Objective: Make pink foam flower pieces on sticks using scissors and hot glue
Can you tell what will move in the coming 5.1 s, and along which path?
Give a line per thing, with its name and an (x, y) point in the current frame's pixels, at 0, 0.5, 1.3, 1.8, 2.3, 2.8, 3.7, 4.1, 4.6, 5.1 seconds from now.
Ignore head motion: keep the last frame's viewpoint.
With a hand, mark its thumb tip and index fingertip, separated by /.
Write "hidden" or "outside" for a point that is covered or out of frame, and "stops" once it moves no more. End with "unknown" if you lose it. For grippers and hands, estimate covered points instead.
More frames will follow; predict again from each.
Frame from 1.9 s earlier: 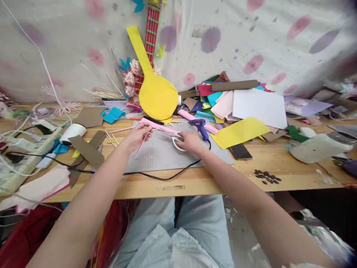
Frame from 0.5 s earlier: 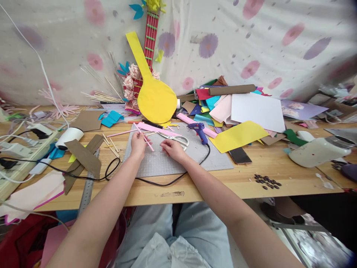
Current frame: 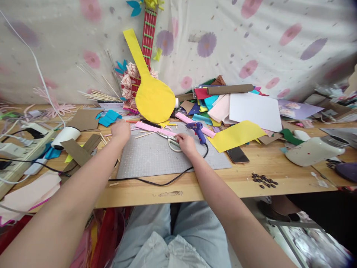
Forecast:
white-handled scissors: (172, 140) (172, 140) (174, 133) (181, 137) stops
pink-wrapped stick: (133, 136) (124, 134) stops
pink foam strip: (156, 130) (156, 130) (153, 131) (142, 129) (125, 138) (136, 133) (154, 143) stops
bare wooden stick: (146, 135) (146, 135) (146, 135) (146, 135) (151, 134) (156, 133) (156, 144) (155, 145) (153, 145) (152, 145)
right hand: (178, 137)/(175, 139) (175, 144)/(176, 137) (172, 135)/(172, 131) (156, 135)/(156, 135) (152, 145)/(152, 143) (162, 138)/(161, 138) (158, 146)/(156, 147) (160, 144)/(160, 148) (157, 148)/(156, 150) (160, 148)/(158, 149)

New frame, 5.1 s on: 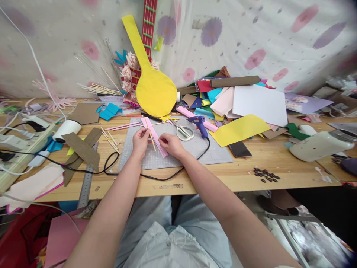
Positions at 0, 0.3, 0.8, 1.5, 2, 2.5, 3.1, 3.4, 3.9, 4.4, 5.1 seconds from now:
blue hot glue gun: (199, 124) (199, 124) (199, 124) (199, 124) (193, 123) (172, 140) (172, 140) (172, 139) (173, 137) (171, 139) (173, 136)
left hand: (150, 130)/(150, 130) (147, 128)/(146, 130) (145, 127)/(145, 129) (149, 129)/(148, 130) (152, 130)/(152, 131) (151, 130)/(150, 131) (151, 130)/(151, 131) (151, 130)/(151, 132) (154, 132)/(154, 134) stops
right hand: (160, 141)/(158, 143) (163, 135)/(166, 140) (162, 143)/(160, 135) (200, 121)/(207, 123) (188, 126)/(186, 129) (170, 148)/(173, 148) (170, 149)/(171, 148) (170, 147)/(172, 147) (170, 144)/(171, 141) (169, 147)/(171, 146) (170, 143)/(171, 141)

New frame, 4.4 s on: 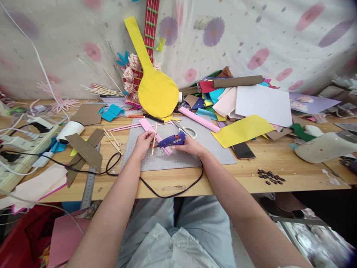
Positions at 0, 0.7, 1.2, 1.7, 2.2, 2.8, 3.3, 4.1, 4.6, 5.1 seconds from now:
bare wooden stick: (155, 139) (155, 140) (156, 141) (156, 142) (156, 143) (157, 144) (158, 142) (153, 135) (149, 134) (164, 128)
blue hot glue gun: (173, 140) (175, 137) (178, 135) (180, 132) (183, 130) (186, 128) (187, 128) (202, 125) stops
left hand: (157, 133)/(157, 135) (158, 134)/(158, 136) (159, 135)/(159, 137) (160, 136)/(160, 138) (161, 136)/(161, 138) (162, 137)/(162, 139) (162, 138)/(162, 140) (151, 130)/(151, 130) (149, 129)/(147, 134) (156, 134)/(155, 135)
right hand: (172, 149)/(173, 147) (172, 144)/(173, 141) (174, 142)/(173, 138) (176, 138)/(177, 137) (179, 135)/(181, 136) (181, 133)/(182, 134) (182, 133)/(183, 132) (206, 116)/(210, 113) (154, 140)/(154, 144) (166, 135)/(165, 136)

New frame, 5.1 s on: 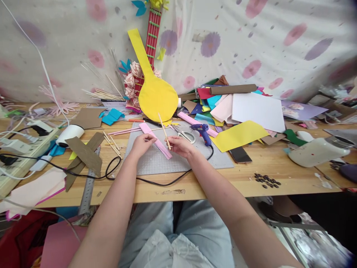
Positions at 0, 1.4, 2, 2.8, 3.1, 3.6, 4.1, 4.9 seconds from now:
bare wooden stick: (165, 132) (167, 133) (160, 138) (158, 143) (159, 145) (160, 146) stops
left hand: (156, 138)/(155, 139) (153, 142)/(156, 143) (154, 144)/(153, 139) stops
right hand: (166, 139)/(165, 140) (171, 138)/(172, 141) (171, 142)/(172, 144) (170, 145)/(172, 146) (170, 146)/(172, 146) (172, 143)/(171, 144) (179, 143)/(177, 145) (176, 146)/(178, 147)

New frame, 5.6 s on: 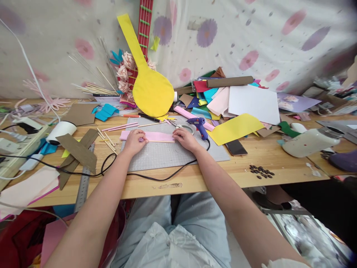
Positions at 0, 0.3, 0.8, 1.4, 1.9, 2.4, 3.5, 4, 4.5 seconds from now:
white-handled scissors: (184, 127) (184, 127) (184, 127) (184, 127) (184, 127) (184, 127) (176, 124) (167, 134) (166, 134)
pink foam strip: (150, 136) (150, 137) (149, 137) (149, 136) (149, 136) (148, 136) (137, 133) (133, 129) (133, 130)
left hand: (147, 140)/(146, 141) (147, 140)/(146, 141) (150, 142)/(149, 140) (149, 139)/(149, 139) (151, 139)/(151, 140) (151, 139)/(151, 139) (145, 135)/(145, 136) (141, 131)/(140, 131) (142, 133)/(141, 134)
right hand: (174, 137)/(173, 139) (173, 140)/(173, 140) (174, 138)/(173, 139) (170, 142)/(171, 142) (171, 137)/(170, 140) (170, 141)/(171, 142) (177, 130)/(179, 128) (163, 139)/(169, 138) (162, 139)/(168, 139)

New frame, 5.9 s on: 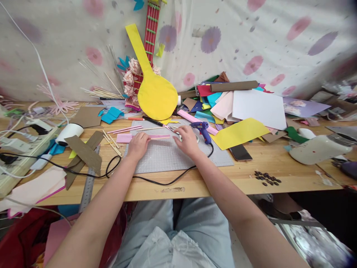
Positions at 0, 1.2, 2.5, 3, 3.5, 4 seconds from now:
white-handled scissors: (178, 135) (185, 137) stops
pink foam strip: (146, 138) (143, 120) (148, 117) (150, 119) (155, 118) (157, 119)
left hand: (149, 139)/(149, 141) (157, 133)/(157, 133) (161, 137)/(159, 138) stops
right hand: (174, 137)/(173, 133) (161, 143)/(163, 142) (162, 145)/(163, 141) (162, 144)/(164, 142) (163, 143)/(167, 140) (162, 144)/(164, 141)

